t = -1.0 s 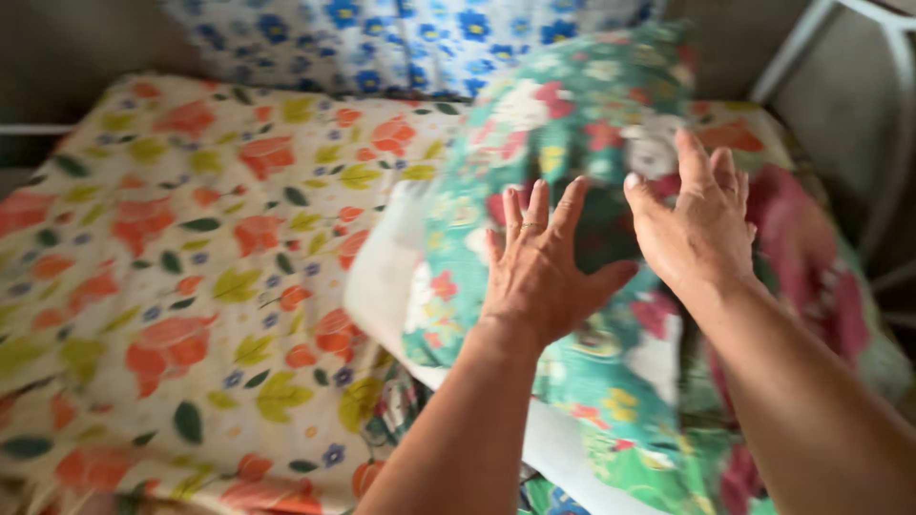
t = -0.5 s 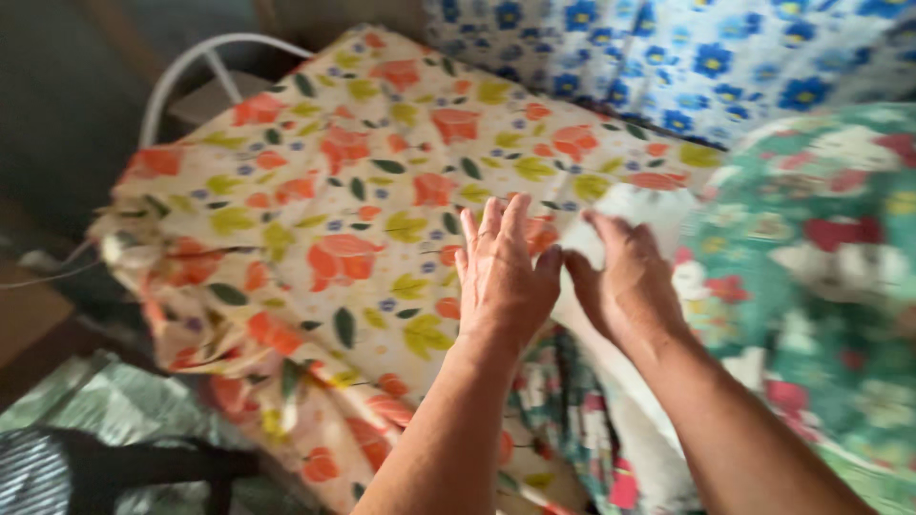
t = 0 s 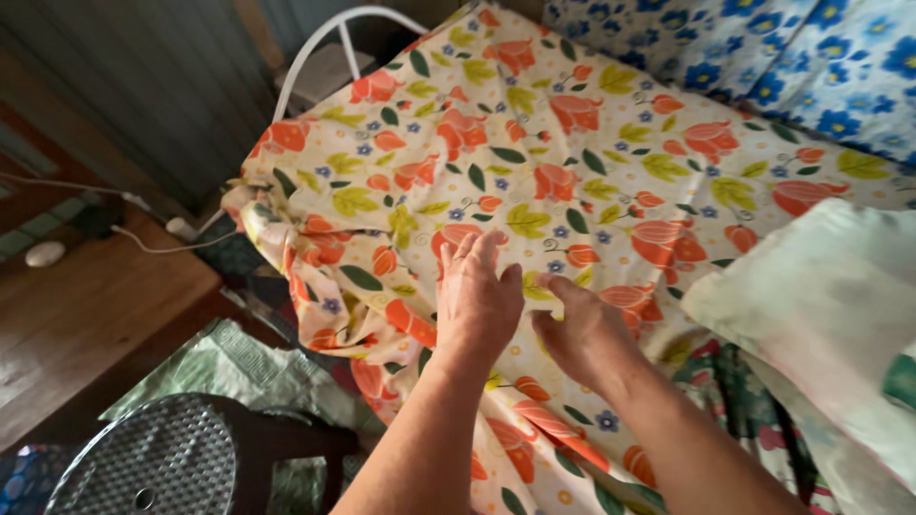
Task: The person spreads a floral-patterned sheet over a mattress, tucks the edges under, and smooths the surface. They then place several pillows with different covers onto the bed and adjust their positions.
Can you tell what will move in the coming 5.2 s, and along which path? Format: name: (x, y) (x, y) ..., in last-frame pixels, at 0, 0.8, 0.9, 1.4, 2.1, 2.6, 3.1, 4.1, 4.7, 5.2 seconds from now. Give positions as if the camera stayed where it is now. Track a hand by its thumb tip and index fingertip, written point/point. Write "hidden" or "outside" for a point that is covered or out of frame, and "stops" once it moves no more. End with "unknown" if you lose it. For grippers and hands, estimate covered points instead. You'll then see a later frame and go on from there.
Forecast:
cream sheet with orange floral print: (587, 229) (587, 229) (587, 229) (492, 230) (486, 247) (431, 209) (420, 209) (432, 211) (425, 210) (418, 222)
left hand: (513, 269)/(499, 236) (408, 222)/(400, 210) (402, 221)/(394, 209) (374, 232)/(357, 221) (360, 240)/(353, 251) (308, 187)/(319, 190) (279, 197)/(276, 196) (293, 194)/(305, 202) (297, 193)/(315, 197) (311, 204)/(313, 206)
right hand: (537, 318)/(544, 280) (428, 230)/(440, 210) (416, 222)/(429, 205) (399, 228)/(415, 213) (381, 233)/(394, 221) (323, 241)/(338, 212) (328, 242)/(326, 240) (323, 244)/(321, 246) (327, 196)/(325, 223) (296, 234)/(311, 229)

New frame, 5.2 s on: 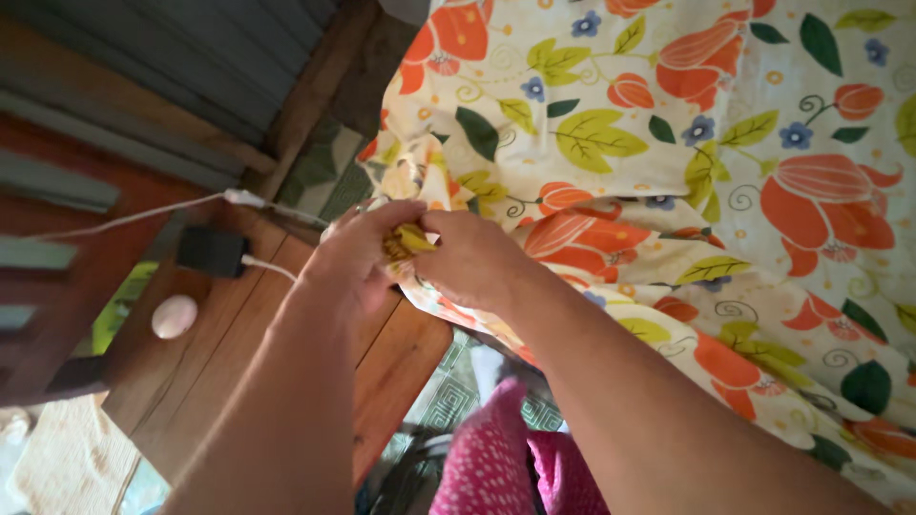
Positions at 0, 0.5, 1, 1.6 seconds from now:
left hand: (415, 204)/(413, 200) (315, 209)/(348, 180) (354, 199)/(364, 195) (358, 205)/(386, 196)
right hand: (411, 269)/(423, 240) (406, 267)/(414, 272) (457, 224)/(480, 209) (391, 219)/(401, 230)

